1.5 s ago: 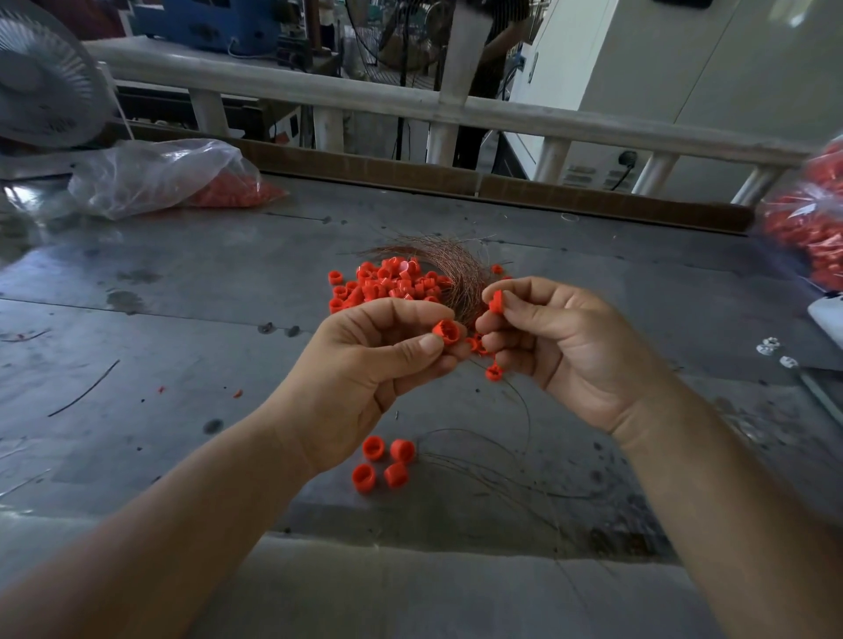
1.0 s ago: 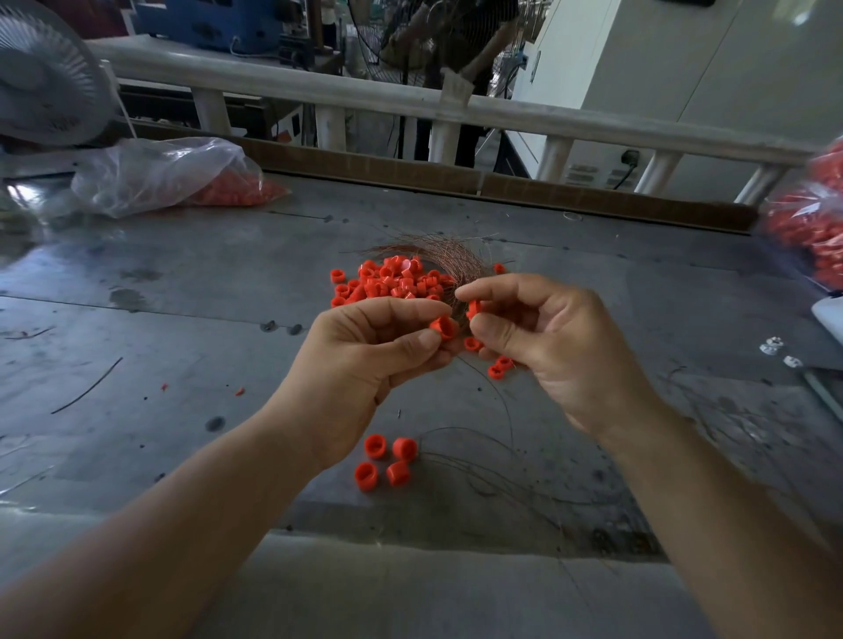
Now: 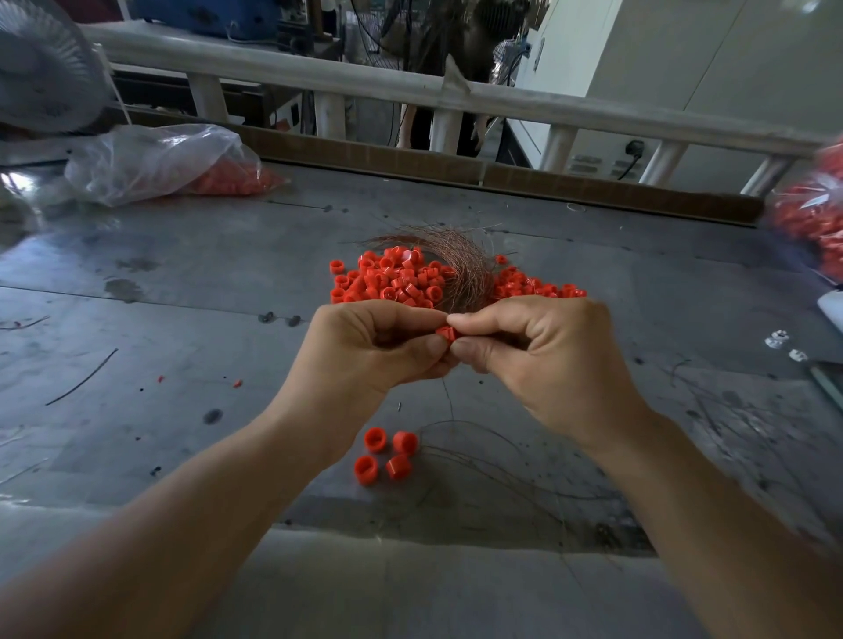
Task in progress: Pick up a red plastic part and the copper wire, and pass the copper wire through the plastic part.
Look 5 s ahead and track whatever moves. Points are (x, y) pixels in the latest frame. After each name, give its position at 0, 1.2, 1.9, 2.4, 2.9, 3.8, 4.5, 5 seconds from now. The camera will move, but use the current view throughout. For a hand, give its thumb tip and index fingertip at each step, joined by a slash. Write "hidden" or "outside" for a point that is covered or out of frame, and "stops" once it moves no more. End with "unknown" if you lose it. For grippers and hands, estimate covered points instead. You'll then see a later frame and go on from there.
red plastic cap: (445, 335) (459, 352) (432, 319) (412, 294) (424, 310) (403, 417) stops
thin copper wire: (447, 391) (447, 429) (460, 412) (466, 389) (461, 344) (467, 413) (490, 420) (490, 420)
left hand: (445, 354)/(458, 324) (470, 371)/(470, 317) (452, 341)/(463, 303) (396, 284)/(426, 261) (420, 321)/(423, 303) (418, 358)/(405, 375) (341, 318)/(351, 293) (344, 308)/(360, 301)
right hand: (444, 344)/(440, 308) (427, 370)/(438, 356) (438, 365)/(422, 325) (453, 340)/(431, 333) (455, 339)/(455, 354) (442, 422)/(460, 410) (493, 313)/(506, 332) (529, 292)/(536, 314)

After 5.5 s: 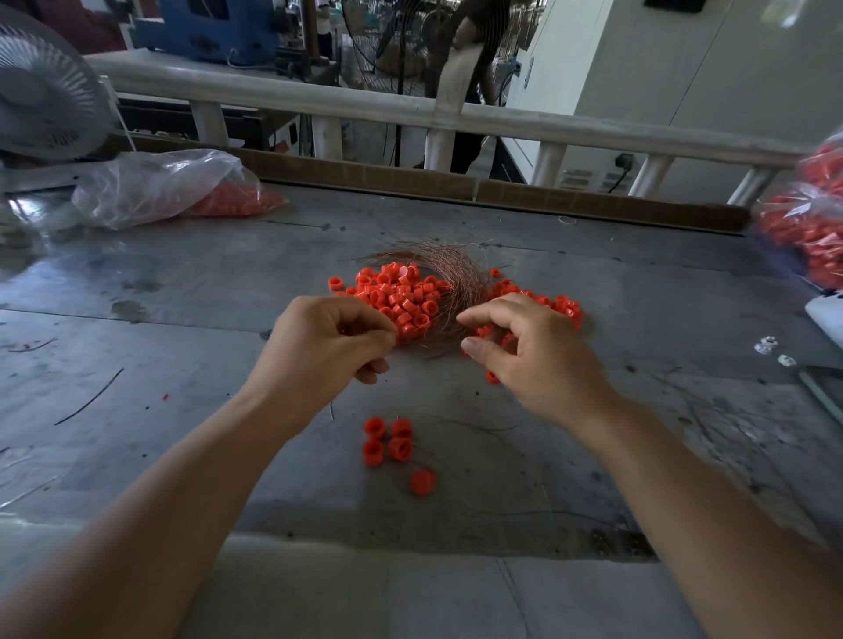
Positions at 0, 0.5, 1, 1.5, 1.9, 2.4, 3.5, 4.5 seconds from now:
red plastic cap: (378, 332) (414, 343) (416, 337) (413, 325) (422, 331) (429, 336) (441, 325) (432, 323)
thin copper wire: hidden (438, 339) (508, 265) (684, 202) (514, 266) (459, 326) (460, 334) (470, 333)
left hand: (387, 338)/(400, 339) (448, 360)/(442, 345) (428, 354)/(432, 329) (421, 353)/(430, 320) (424, 363)/(439, 325) (433, 366)/(443, 333) (421, 346)/(446, 310) (423, 346)/(450, 315)
right hand: (457, 337)/(450, 314) (434, 348)/(421, 339) (541, 261)/(535, 251) (697, 200)/(703, 191) (517, 278)/(515, 260) (455, 328)/(453, 327) (459, 336)/(462, 345) (458, 344)/(470, 326)

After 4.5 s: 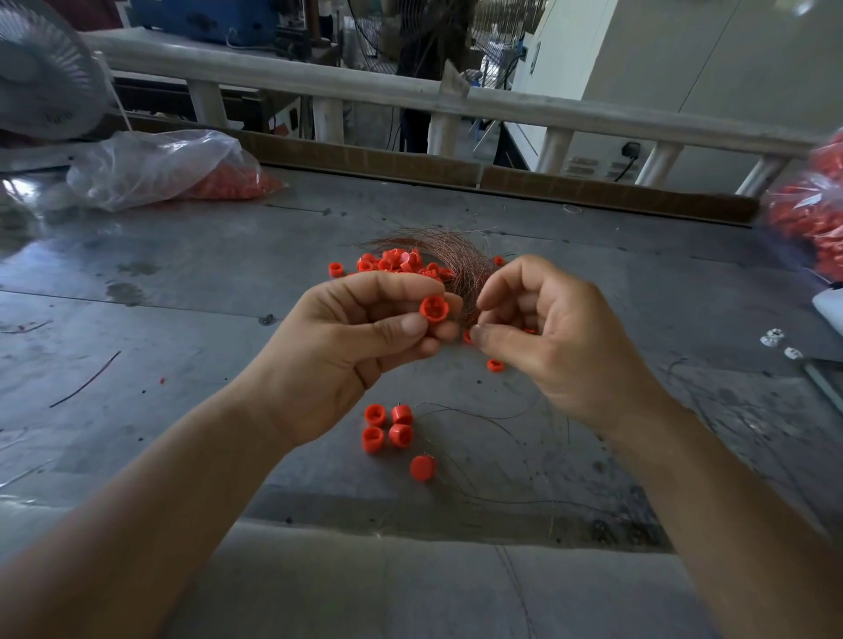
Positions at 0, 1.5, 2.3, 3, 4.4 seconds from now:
red plastic cap: (433, 308) (443, 326) (438, 326) (432, 330) (430, 335)
thin copper wire: (472, 320) (527, 370) (491, 363) (454, 371) (447, 378)
small red plastic insert: hidden (518, 286) (489, 301) (443, 330) (437, 334)
left hand: (423, 332)/(452, 301) (432, 344)/(460, 322) (430, 346)/(458, 325) (428, 348)/(444, 324) (428, 347)/(443, 328)
right hand: (459, 332)/(471, 313) (512, 300)/(517, 290) (493, 309)/(474, 290) (432, 348)/(429, 319) (427, 351)/(423, 318)

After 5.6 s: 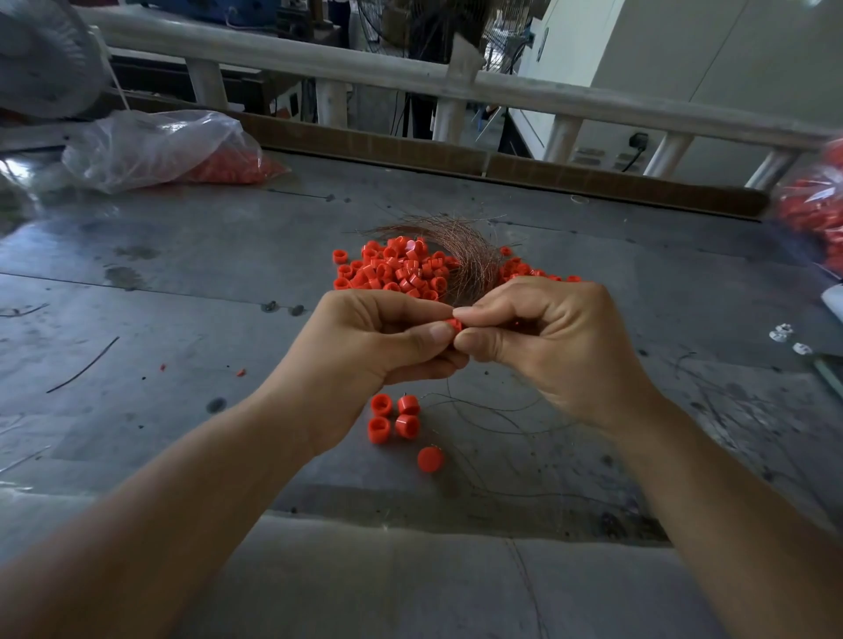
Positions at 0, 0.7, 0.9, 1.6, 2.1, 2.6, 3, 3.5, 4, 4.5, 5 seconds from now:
red plastic cap: (453, 327) (477, 331) (475, 328) (465, 318) (431, 305) (400, 293) (395, 383) (386, 387) stops
thin copper wire: (448, 385) (491, 416) (491, 430) (454, 397) (465, 386) (469, 324) (465, 384) (490, 393) stops
red plastic cap: hidden hidden hidden hidden hidden hidden hidden (364, 303) (359, 304) (393, 317) (399, 319)
left hand: (450, 343)/(473, 324) (481, 346)/(478, 276) (479, 356)/(476, 264) (451, 324)/(463, 264) (453, 305)/(462, 263) (408, 313)/(420, 291) (391, 361)/(417, 370) (379, 314)/(376, 279) (359, 312)/(365, 288) (405, 318)/(408, 314) (412, 324)/(419, 310)
right hand: (447, 337)/(441, 295) (446, 343)/(447, 337) (438, 344)/(450, 349) (457, 339)/(440, 289) (467, 310)/(433, 291) (469, 325)/(467, 325) (458, 378)/(448, 373) (452, 383)/(443, 374) (483, 333)/(479, 331) (438, 332)/(445, 275) (451, 306)/(452, 269)

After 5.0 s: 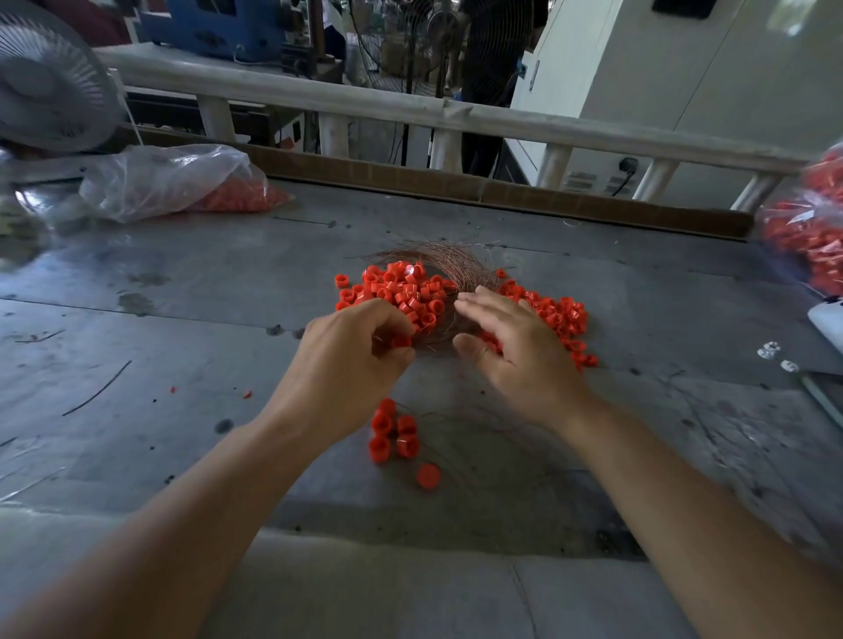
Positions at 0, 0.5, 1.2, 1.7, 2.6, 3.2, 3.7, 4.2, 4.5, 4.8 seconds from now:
red plastic cap: (399, 341) (413, 336) (432, 317) (435, 321) (442, 323) (439, 316) (441, 320) (443, 332) stops
thin copper wire: hidden (577, 245) (466, 322) (458, 331) (463, 336) (498, 356) (503, 397) (467, 384) (463, 389) (459, 389)
small red plastic insert: hidden (498, 377) (498, 377) (498, 377) (498, 377) (498, 377) (497, 371) (494, 327) (479, 329) (455, 331)
left hand: (411, 345)/(417, 333) (422, 353)/(431, 325) (429, 354)/(448, 303) (428, 354)/(450, 308) (430, 351)/(460, 312) (427, 339)/(455, 305) (427, 342)/(460, 313) (434, 350)/(460, 326) (437, 353)/(452, 324) (431, 351)/(447, 326)
right hand: (448, 328)/(449, 292) (590, 237)/(603, 204) (469, 312)/(470, 317) (460, 324)/(469, 329) (445, 341)/(456, 350) (520, 335)/(514, 333) (491, 369)/(491, 362) (475, 347)/(479, 313) (480, 320)/(475, 304) (460, 349)/(454, 314)

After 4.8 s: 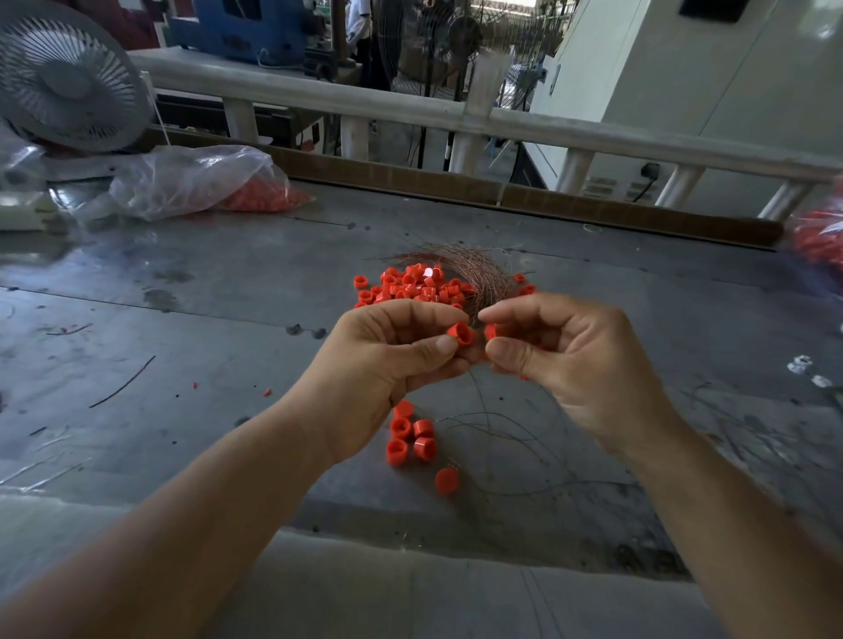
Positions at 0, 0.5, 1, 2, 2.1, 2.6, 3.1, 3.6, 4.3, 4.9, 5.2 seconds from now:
red plastic cap: (461, 335) (463, 336) (465, 337) (465, 347) (466, 347) (471, 348) (483, 359) (481, 362) (476, 365) (441, 322) (450, 313)
thin copper wire: (479, 393) (482, 397) (480, 399) (473, 413) (472, 413) (473, 419) (476, 440) (475, 437) (474, 377) (473, 327) (468, 339)
small red plastic insert: (493, 332) (492, 330) (488, 329) (470, 350) (470, 351) (470, 351) hidden hidden hidden hidden hidden
left hand: (452, 354)/(468, 329) (457, 351)/(475, 330) (458, 355)/(484, 334) (464, 364)/(490, 339) (463, 363)/(491, 343) (464, 365)/(492, 346) (476, 362)/(489, 315) (502, 401)/(508, 298) (510, 379)/(512, 293) (442, 299)/(478, 291) (456, 343)/(454, 322)
right hand: (483, 352)/(476, 317) (492, 344)/(483, 315) (484, 348)/(477, 311) (460, 358)/(461, 330) (461, 357)/(463, 329) (463, 355)/(466, 317) (471, 373)/(449, 355) (457, 372)/(462, 368) (470, 375)/(456, 377) (478, 329)/(443, 327) (479, 342)/(467, 355)

